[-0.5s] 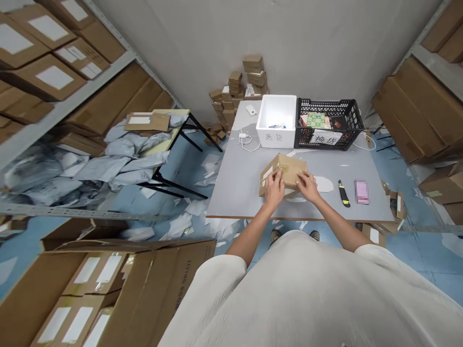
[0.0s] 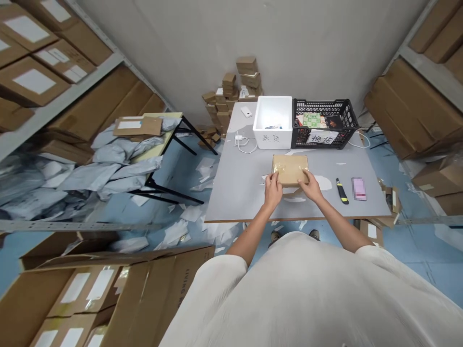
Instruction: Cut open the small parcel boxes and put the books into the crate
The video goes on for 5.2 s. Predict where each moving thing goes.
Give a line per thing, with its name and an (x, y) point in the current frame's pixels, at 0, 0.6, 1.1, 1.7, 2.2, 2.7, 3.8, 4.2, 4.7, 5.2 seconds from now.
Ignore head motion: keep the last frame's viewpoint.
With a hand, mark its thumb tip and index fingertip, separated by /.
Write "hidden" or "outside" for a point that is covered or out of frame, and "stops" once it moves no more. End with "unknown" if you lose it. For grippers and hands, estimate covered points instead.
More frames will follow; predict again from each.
small cardboard parcel box: (290, 170) (310, 171) (297, 168) (274, 177) (288, 176) (299, 179) (297, 178) (298, 178) (300, 178) (296, 179)
black and yellow utility knife: (341, 191) (341, 191) (341, 191) (341, 191) (341, 191) (341, 191) (338, 187) (341, 191) (326, 166) (297, 174)
left hand: (277, 182)/(279, 171) (308, 184)/(315, 175) (307, 180)/(297, 169) (255, 186)/(253, 177) (271, 187)/(270, 179) (294, 190)/(295, 183) (296, 188)/(293, 181) (296, 189)/(292, 181) (292, 192)/(294, 185) (292, 194)/(293, 183)
right hand: (298, 180)/(301, 170) (321, 181)/(323, 170) (317, 173)/(310, 168) (291, 187)/(296, 177) (303, 185)/(308, 174) (320, 188)/(319, 182) (337, 195)/(339, 191) (340, 194)/(343, 191) (325, 170)/(323, 169) (298, 177)/(297, 175)

